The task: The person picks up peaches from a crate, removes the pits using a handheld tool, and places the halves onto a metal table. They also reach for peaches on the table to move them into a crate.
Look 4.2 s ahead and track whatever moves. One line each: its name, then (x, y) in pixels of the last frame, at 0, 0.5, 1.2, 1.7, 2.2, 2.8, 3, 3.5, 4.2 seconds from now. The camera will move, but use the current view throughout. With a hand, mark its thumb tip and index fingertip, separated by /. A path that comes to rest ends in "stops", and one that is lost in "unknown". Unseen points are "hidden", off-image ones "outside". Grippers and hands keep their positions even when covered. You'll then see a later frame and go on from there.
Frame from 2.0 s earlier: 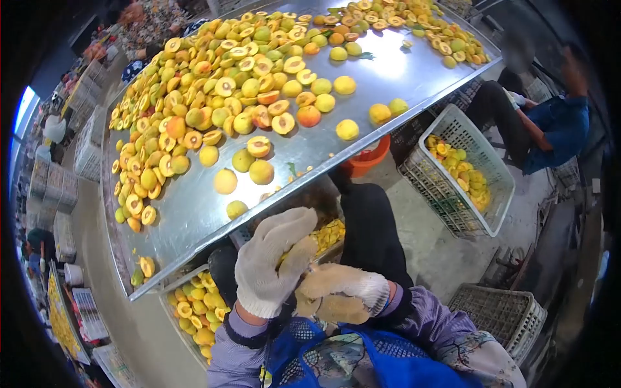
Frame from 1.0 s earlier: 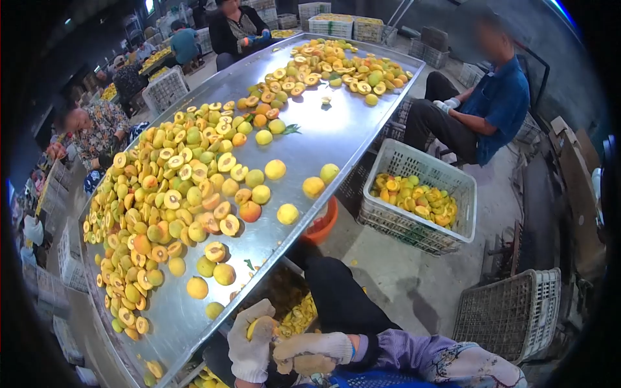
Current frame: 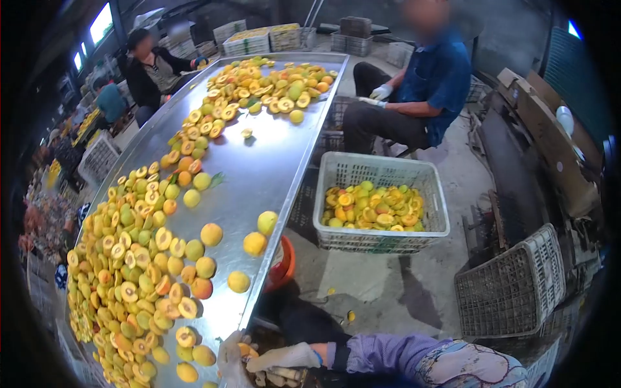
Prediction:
right hand: (248, 365)/(259, 378) (248, 369)/(268, 387) (247, 371)/(259, 383) (247, 368)/(262, 380) (247, 370)/(259, 383) stops

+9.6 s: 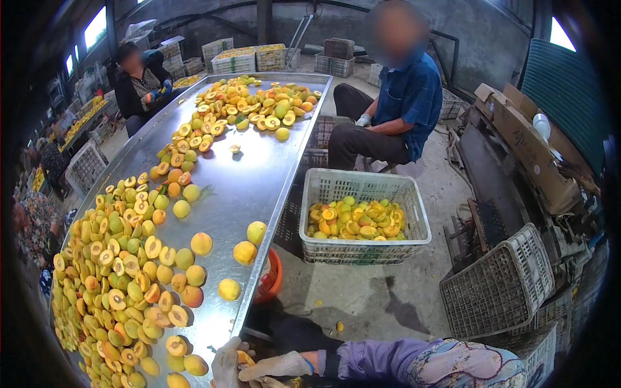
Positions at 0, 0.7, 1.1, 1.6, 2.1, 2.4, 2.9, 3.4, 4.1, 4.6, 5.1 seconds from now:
yellow peach half: (244, 359) (245, 359) (244, 358) (244, 358) (244, 358) (246, 360) (234, 366) (242, 363) (242, 362) (235, 375) (240, 367)
wooden-handled pitting tool: (272, 382) (275, 384) (274, 384) (272, 383) (276, 386) (277, 384) (284, 380) (290, 380) (284, 381) outside outside
left hand: (229, 353)/(238, 341) (230, 353)/(238, 341) (229, 352)/(238, 341) (228, 353)/(238, 341) (228, 353)/(238, 340) (230, 351)/(238, 340) (236, 357)/(231, 347) (233, 354)/(233, 347) (232, 351)/(237, 350) (228, 371)/(230, 356) (228, 362)/(230, 351)
right hand: (242, 375)/(260, 386) (242, 373)/(248, 384) (241, 374)/(245, 382) (240, 374)/(249, 384) (239, 374)/(246, 383) (241, 375)/(243, 382) (253, 381)/outside (249, 377)/(256, 386) (248, 376)/(263, 387) outside (250, 386)/outside

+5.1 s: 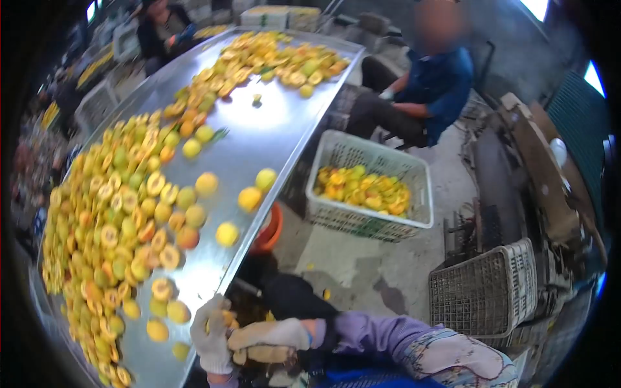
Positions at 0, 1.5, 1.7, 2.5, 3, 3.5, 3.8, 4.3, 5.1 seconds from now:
yellow peach half: (227, 318) (214, 308) (213, 308) (213, 308) (214, 308) (214, 307) (212, 306) stops
wooden-handled pitting tool: (264, 353) (252, 336) (252, 336) (252, 336) (251, 337) (253, 336) (250, 334) (246, 330) (245, 331)
left hand: (216, 310)/(218, 300) (202, 304)/(201, 288) (204, 306)/(200, 288) (199, 304)/(201, 288) stops
right hand: (233, 340)/(245, 355) (217, 332)/(226, 343) (216, 330)/(226, 343) (218, 330)/(230, 343) (219, 328)/(233, 343) (218, 329)/(230, 341) (214, 317)/(231, 341) (212, 310)/(229, 340) (213, 309)/(225, 333)

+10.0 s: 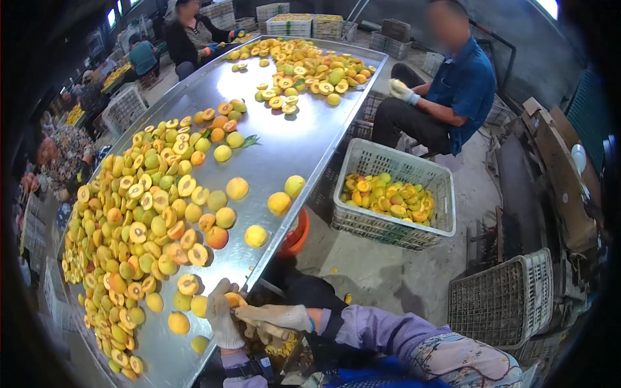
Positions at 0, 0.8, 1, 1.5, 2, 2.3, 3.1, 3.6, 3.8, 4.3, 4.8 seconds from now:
yellow peach half: (235, 301) (251, 351) (252, 356) (256, 358) (257, 355) (242, 349) (218, 339) (218, 341) (220, 342) (219, 342) (231, 346)
wooden-handled pitting tool: (269, 329) (293, 375) (295, 380) (298, 380) (275, 370) (262, 363) (231, 351) (231, 351) (236, 351) (234, 351) (257, 364)
left hand: (220, 298)/(224, 283) (240, 346)/(236, 331) (239, 354)/(240, 334) (247, 356)/(247, 334) (254, 353)/(252, 335) (229, 345)/(235, 329) (199, 330)/(214, 322) (200, 330)/(216, 324) (200, 331)/(215, 324) (198, 329)/(215, 323) (208, 342)/(222, 327)
right hand: (241, 308)/(253, 333) (260, 367)/(275, 382) (260, 374)/outside (266, 380)/outside (268, 380)/outside (267, 351)/(270, 357) (277, 322)/(278, 342) (277, 325)/(279, 343) (277, 330)/(278, 345) (275, 332)/(278, 346) (265, 347)/(268, 360)

